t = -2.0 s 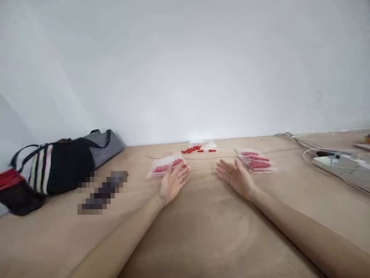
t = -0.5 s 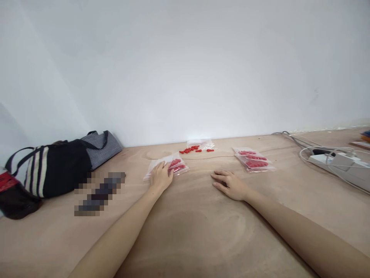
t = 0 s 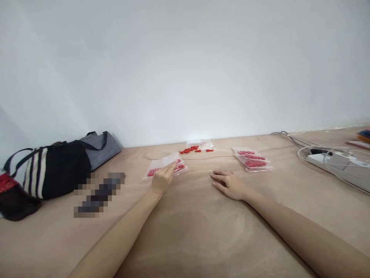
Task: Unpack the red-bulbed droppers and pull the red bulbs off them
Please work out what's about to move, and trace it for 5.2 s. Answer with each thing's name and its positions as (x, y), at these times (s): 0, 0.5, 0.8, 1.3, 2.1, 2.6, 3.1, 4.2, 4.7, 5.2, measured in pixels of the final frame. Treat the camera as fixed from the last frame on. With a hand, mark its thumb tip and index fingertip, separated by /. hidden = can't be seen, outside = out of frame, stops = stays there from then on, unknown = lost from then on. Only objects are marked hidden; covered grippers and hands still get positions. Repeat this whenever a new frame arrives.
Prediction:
clear zip bag of droppers: (164, 163) (202, 176) (201, 183) (205, 179) (198, 178) (200, 180) (202, 177) (201, 176) (204, 181) (198, 185)
left hand: (174, 169)/(178, 165) (211, 195)/(215, 190) (191, 189)/(195, 186) (200, 191)/(198, 196) (205, 196)/(198, 197) (200, 190)/(204, 190) (199, 191)/(201, 196) (203, 193)/(203, 197) (202, 195)/(207, 181) (196, 192)/(199, 181)
right hand: (214, 184)/(210, 177) (214, 185)/(204, 178) (215, 183)/(205, 182) (207, 190)/(203, 193) (209, 187)/(203, 187) (207, 188)/(208, 192) (204, 191)/(202, 192) (207, 182)/(206, 186) (215, 196)/(211, 200) (215, 188)/(207, 189)

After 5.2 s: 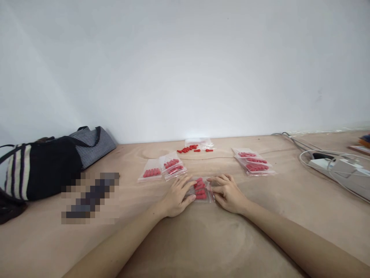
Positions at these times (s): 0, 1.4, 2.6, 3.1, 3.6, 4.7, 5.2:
clear zip bag of droppers: (197, 190) (194, 190) (192, 189) (188, 186) stops
bunch of red-bulbed droppers: hidden (196, 196) (213, 190) (228, 170) (221, 172) (225, 174) (224, 174)
left hand: (195, 196)/(198, 185) (192, 197)/(193, 184) (188, 195)/(190, 182) (184, 192)/(186, 180) stops
right hand: (214, 192)/(206, 193) (202, 200)/(203, 191) (215, 193)/(215, 192) (230, 172)/(230, 173) (218, 176)/(221, 174) (234, 166)/(233, 169) (224, 170)/(227, 166)

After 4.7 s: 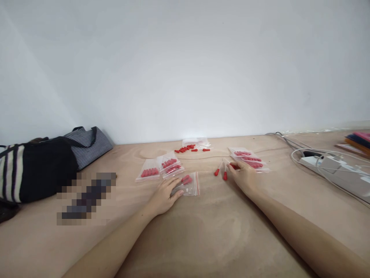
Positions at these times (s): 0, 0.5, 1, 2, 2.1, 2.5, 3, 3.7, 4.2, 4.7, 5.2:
clear zip bag of droppers: (186, 185) (186, 184) (186, 184) (188, 187) (188, 188) (188, 187) (186, 184) (187, 183) (187, 183) (185, 185) (178, 189)
bunch of red-bulbed droppers: (185, 181) (185, 181) (185, 181) (192, 187) (192, 188) (194, 187) (214, 176) (211, 172) (209, 173) (209, 164) (208, 168)
left hand: (182, 191)/(184, 179) (181, 191)/(183, 179) (182, 191)/(183, 180) (186, 194)/(188, 184) (186, 194)/(188, 183) (186, 194)/(188, 183) (183, 192)/(183, 182) (182, 192)/(183, 181) (182, 191)/(184, 180) (197, 205)/(199, 190) (194, 203)/(193, 188)
right hand: (231, 165)/(229, 167) (221, 169)/(223, 165) (216, 173)/(213, 172) (194, 192)/(197, 185) (195, 193)/(197, 187) (198, 189)/(200, 188) (220, 177)/(218, 174) (212, 178)/(207, 179) (214, 183)/(206, 175) (202, 177)/(195, 172) (204, 175)/(202, 176)

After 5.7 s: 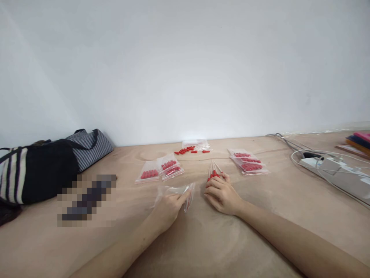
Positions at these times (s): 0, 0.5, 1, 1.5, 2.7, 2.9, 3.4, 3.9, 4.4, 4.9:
clear zip bag of droppers: (175, 196) (149, 168) (143, 169) stops
clear zip bag of droppers: (168, 163) (168, 163) (169, 163) (176, 166) (194, 198) (192, 205) (186, 198) (183, 197) (184, 199) (181, 201)
left hand: (179, 200)/(191, 193) (143, 173)/(151, 172) (172, 168)/(169, 166) (182, 173)/(184, 175) (166, 178)/(172, 171) (172, 174)/(178, 168) (191, 210)/(194, 188) (203, 222)/(200, 179) (194, 195)/(202, 189) (196, 191)/(195, 199)
right hand: (207, 196)/(206, 196) (207, 195)/(206, 196) (208, 193)/(208, 195) (210, 191)/(208, 194) (214, 198)/(211, 207) (213, 200)/(210, 210) (209, 195)/(207, 194) (205, 201)/(199, 201) (206, 201)/(201, 203) (208, 199)/(204, 201)

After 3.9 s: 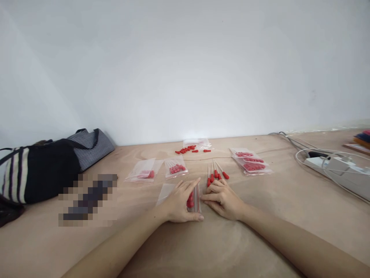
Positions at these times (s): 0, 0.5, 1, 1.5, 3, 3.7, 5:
left hand: (204, 223)/(201, 179) (195, 195)/(203, 189) (196, 191)/(195, 200) (196, 196)/(196, 202) (195, 194)/(193, 198) (189, 212)/(189, 187) (187, 208)/(190, 188)
right hand: (205, 202)/(199, 201) (206, 201)/(201, 203) (208, 199)/(204, 202) (200, 204)/(197, 206) (202, 200)/(205, 208) (205, 209)/(201, 212) (195, 207)/(195, 202)

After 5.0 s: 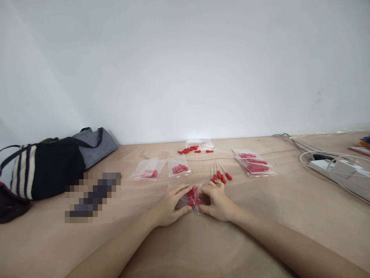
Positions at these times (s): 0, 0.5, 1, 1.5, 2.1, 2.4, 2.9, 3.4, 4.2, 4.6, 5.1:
bunch of red-bulbed droppers: (193, 201) (209, 197) (219, 196) (228, 171) (228, 174) hidden hidden hidden (227, 175) stops
left hand: (190, 208)/(193, 188) (190, 208)/(192, 188) (186, 206)/(188, 187) (185, 205)/(187, 186) (186, 205)/(187, 186) (186, 204)/(187, 185) (185, 205)/(186, 184) (185, 205)/(187, 186) (190, 204)/(192, 189) (189, 203)/(192, 191) (190, 206)/(191, 192)
right hand: (198, 207)/(198, 202) (215, 202)/(212, 195) (221, 201)/(222, 200) (228, 173)/(230, 175) (226, 172)/(230, 176) (213, 177)/(205, 174) (206, 179)/(206, 182) (213, 186)/(211, 186) (202, 197)/(201, 196) (200, 203)/(199, 198) (199, 208)/(199, 196)

